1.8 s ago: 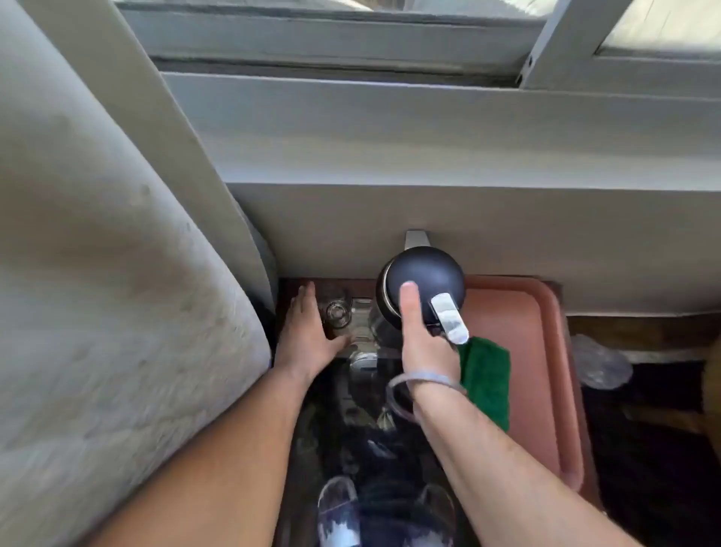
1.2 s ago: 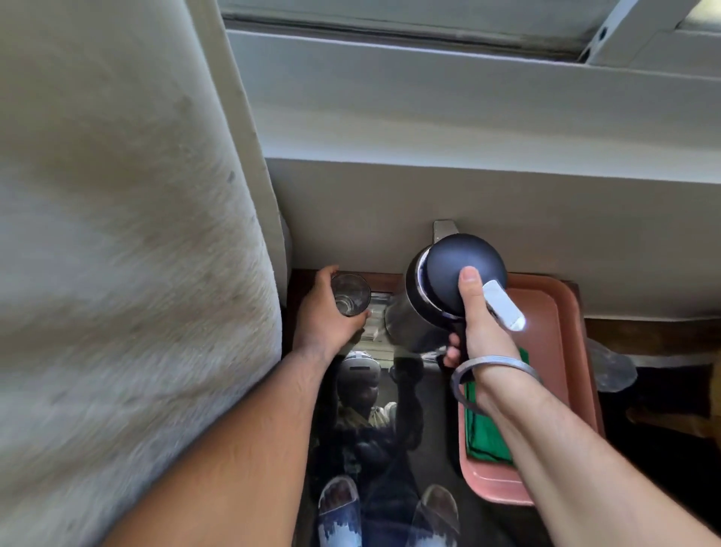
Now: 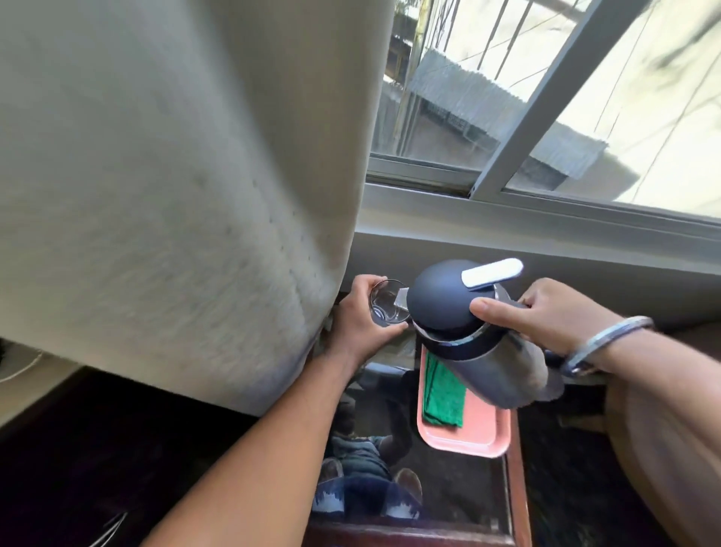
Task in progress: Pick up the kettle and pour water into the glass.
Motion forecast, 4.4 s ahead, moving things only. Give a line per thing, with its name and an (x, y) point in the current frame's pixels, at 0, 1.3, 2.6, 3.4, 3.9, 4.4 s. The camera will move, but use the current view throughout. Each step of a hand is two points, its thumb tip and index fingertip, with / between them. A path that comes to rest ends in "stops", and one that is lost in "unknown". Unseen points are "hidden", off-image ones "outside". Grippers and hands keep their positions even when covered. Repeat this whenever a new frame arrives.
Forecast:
steel kettle with black lid: (479, 333) (484, 330) (486, 326) (473, 335) (460, 332) (466, 326)
clear drinking glass: (388, 303) (391, 322) (403, 328) (397, 332) (393, 333) (395, 327)
left hand: (409, 325)/(382, 283) (411, 346)/(390, 306) (411, 356)/(395, 307) (406, 360)/(389, 313) (404, 359)/(385, 314) (405, 351)/(387, 308)
right hand: (470, 311)/(551, 326) (437, 327)/(521, 319) (445, 339)/(547, 316) (433, 359)/(535, 321) (424, 360)/(525, 320) (432, 349)/(529, 310)

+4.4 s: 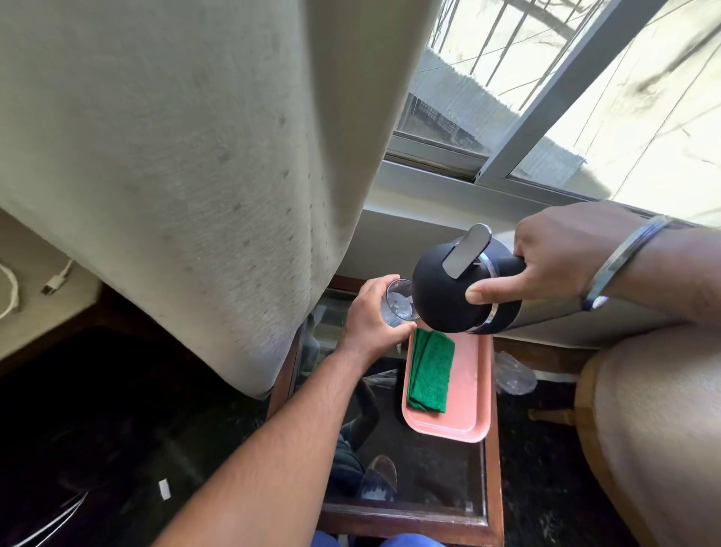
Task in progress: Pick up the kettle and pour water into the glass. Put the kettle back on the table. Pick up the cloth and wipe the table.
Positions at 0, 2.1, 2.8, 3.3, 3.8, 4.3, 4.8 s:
steel kettle with black lid: (487, 293) hidden hidden (399, 440) stops
clear drinking glass: (400, 302) hidden hidden (320, 420) stops
green cloth: (430, 371) (430, 371) (430, 371) (430, 371) (434, 363) (393, 349) (386, 353)

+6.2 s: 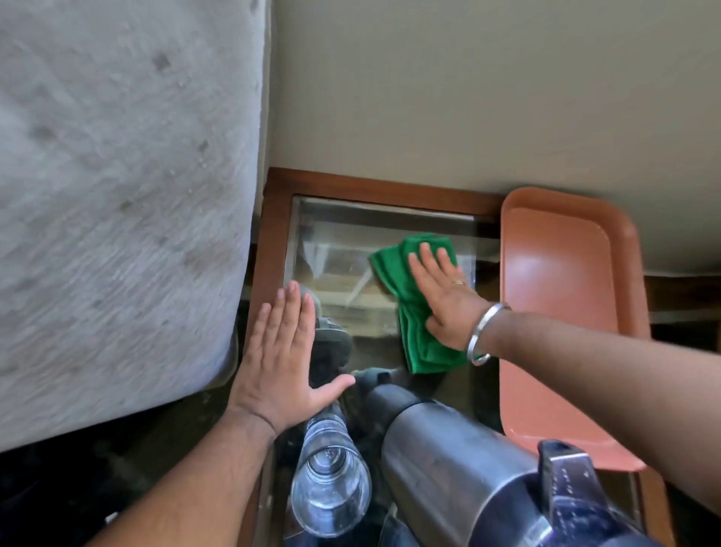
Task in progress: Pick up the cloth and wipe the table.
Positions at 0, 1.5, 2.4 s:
green cloth: (419, 302) (384, 281) (532, 322)
left hand: (349, 379)/(303, 293) (353, 379)/(306, 290) (352, 388)/(359, 283)
right hand: (432, 316)/(415, 250) (395, 304)/(409, 303) (557, 363)/(569, 356)

